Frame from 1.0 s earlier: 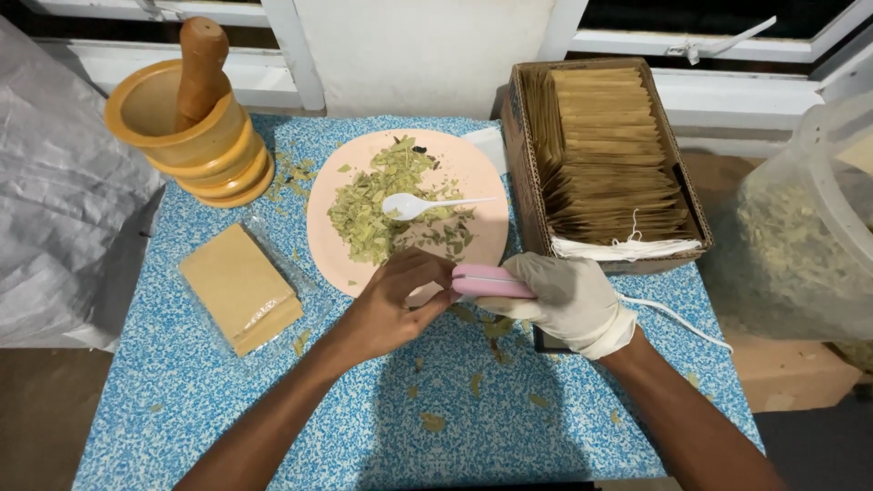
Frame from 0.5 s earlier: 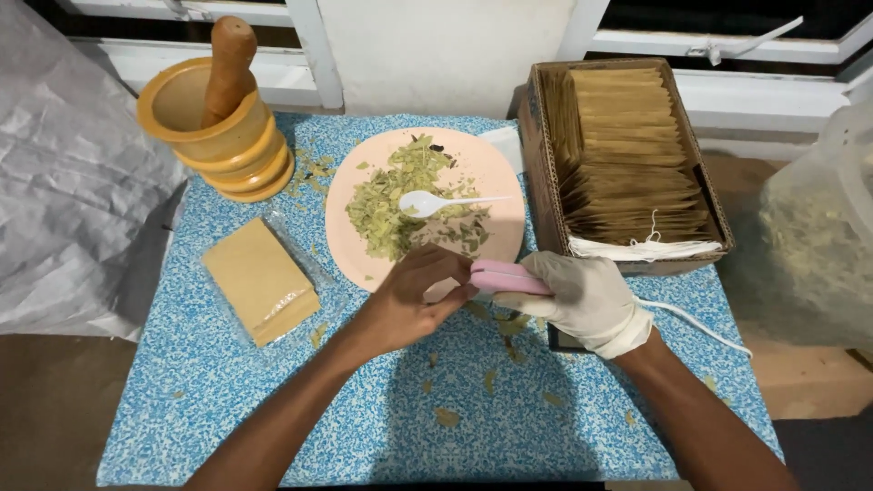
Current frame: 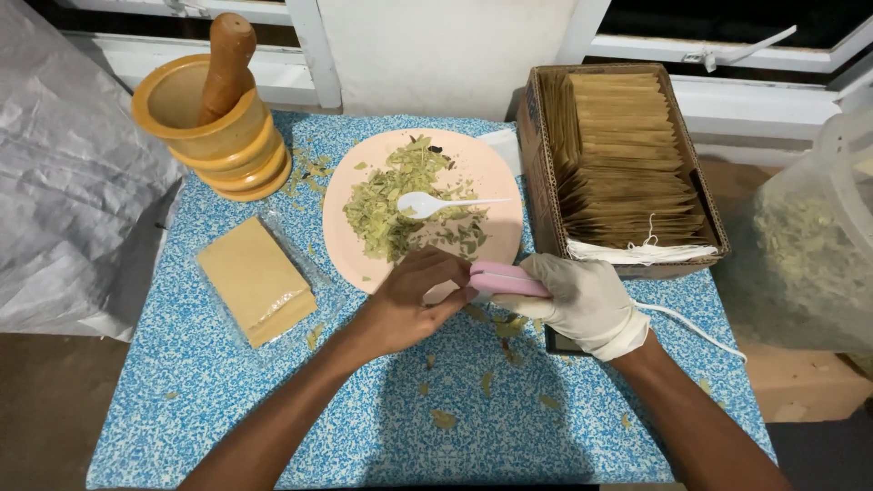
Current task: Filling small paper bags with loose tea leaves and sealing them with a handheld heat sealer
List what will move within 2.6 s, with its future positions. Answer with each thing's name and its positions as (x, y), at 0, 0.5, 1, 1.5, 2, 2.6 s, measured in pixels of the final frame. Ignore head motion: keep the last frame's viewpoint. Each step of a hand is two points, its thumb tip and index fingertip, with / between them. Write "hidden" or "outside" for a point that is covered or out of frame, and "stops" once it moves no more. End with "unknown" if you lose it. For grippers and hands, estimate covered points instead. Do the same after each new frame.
pink handheld heat sealer: (521, 281) (522, 281) (549, 284) (650, 330) (657, 325) (682, 337)
small white paper tea bag: (480, 295) (482, 295) (487, 283) (489, 275) (489, 274) (482, 266)
left hand: (468, 290)/(465, 288) (471, 289)/(466, 289) (467, 284)/(465, 285) (465, 283)/(468, 273) (465, 284)/(468, 274) (457, 271)/(458, 264)
right hand: (502, 294)/(532, 289) (502, 293)/(532, 288) (518, 307)/(541, 279) (618, 365)/(645, 299) (627, 355)/(655, 290) (496, 299)/(501, 231)

